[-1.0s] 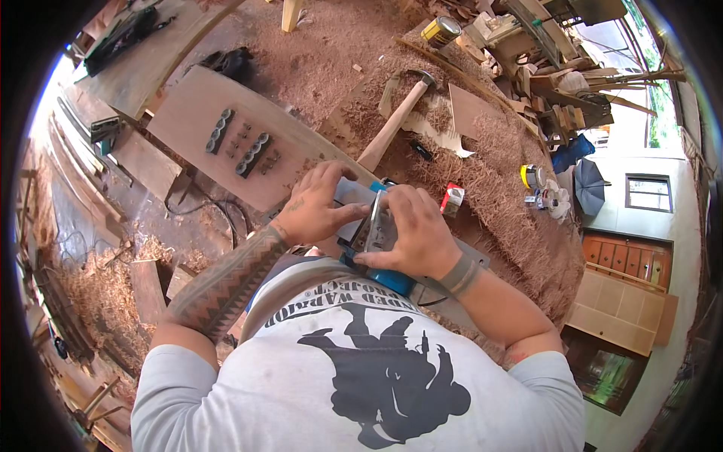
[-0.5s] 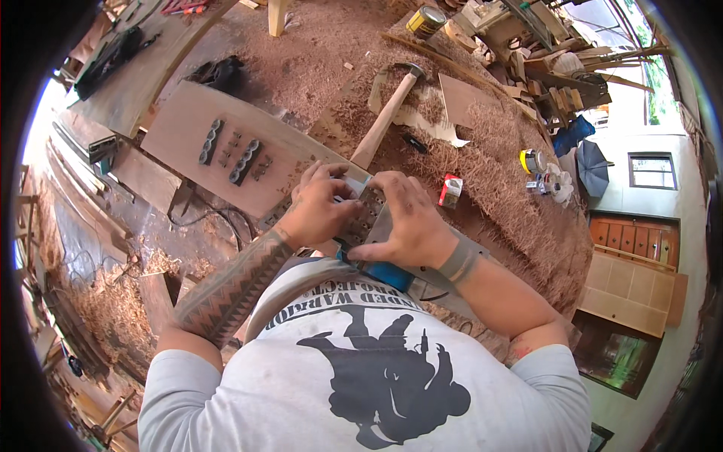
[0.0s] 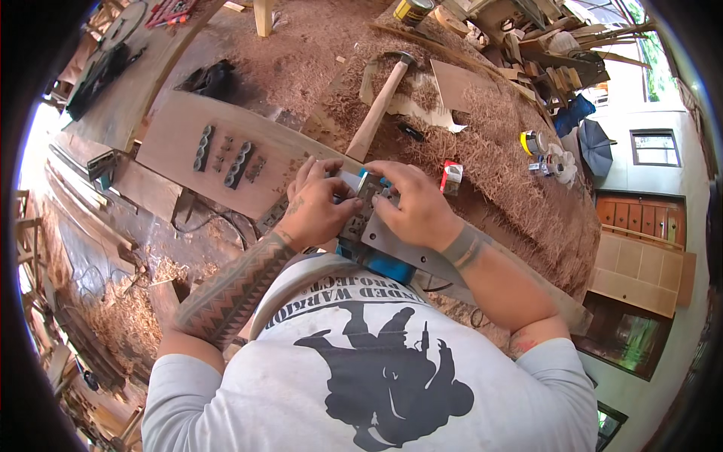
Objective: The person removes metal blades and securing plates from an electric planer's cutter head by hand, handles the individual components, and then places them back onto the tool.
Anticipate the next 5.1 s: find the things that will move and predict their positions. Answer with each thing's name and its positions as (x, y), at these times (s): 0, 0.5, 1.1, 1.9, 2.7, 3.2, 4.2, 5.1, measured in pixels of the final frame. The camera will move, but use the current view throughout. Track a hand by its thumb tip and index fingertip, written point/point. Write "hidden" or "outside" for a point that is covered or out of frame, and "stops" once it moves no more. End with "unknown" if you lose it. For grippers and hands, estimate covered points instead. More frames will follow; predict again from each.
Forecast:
black securing plate with holes: (203, 148) (203, 148) (203, 148) (203, 148) (203, 148) (235, 164) (339, 216) (358, 220)
left hand: (355, 206)/(346, 201) (359, 214)/(348, 201) (344, 218)/(346, 201) (347, 233)/(344, 205) (348, 233)/(341, 207) (233, 171)/(231, 137) (329, 239)/(359, 169) (349, 248)/(388, 186)
right hand: (383, 198)/(375, 172) (385, 195)/(377, 175) (382, 198)/(380, 180) (390, 198)/(385, 185) (387, 206)/(380, 190) (376, 232)/(380, 179) (387, 223)/(384, 165) (388, 221)/(388, 171)

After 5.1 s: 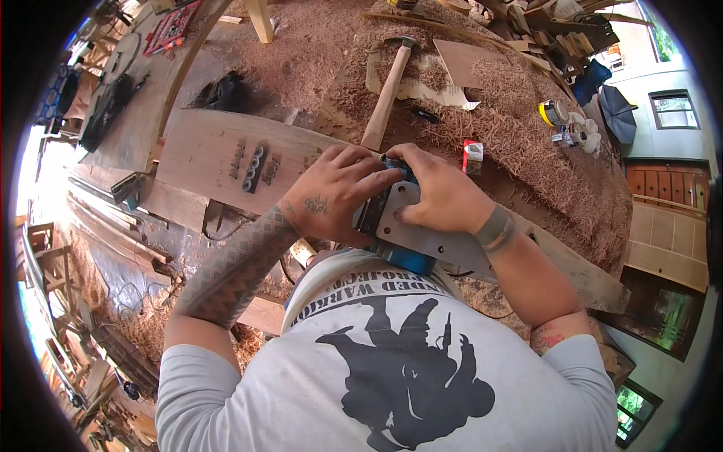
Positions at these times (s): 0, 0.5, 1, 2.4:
left hand: (368, 238)/(399, 172) (370, 245)/(396, 174) (358, 225)/(363, 181) (355, 217)/(360, 186)
right hand: (404, 207)/(399, 156) (405, 206)/(401, 170) (401, 210)/(396, 178) (400, 213)/(393, 182)

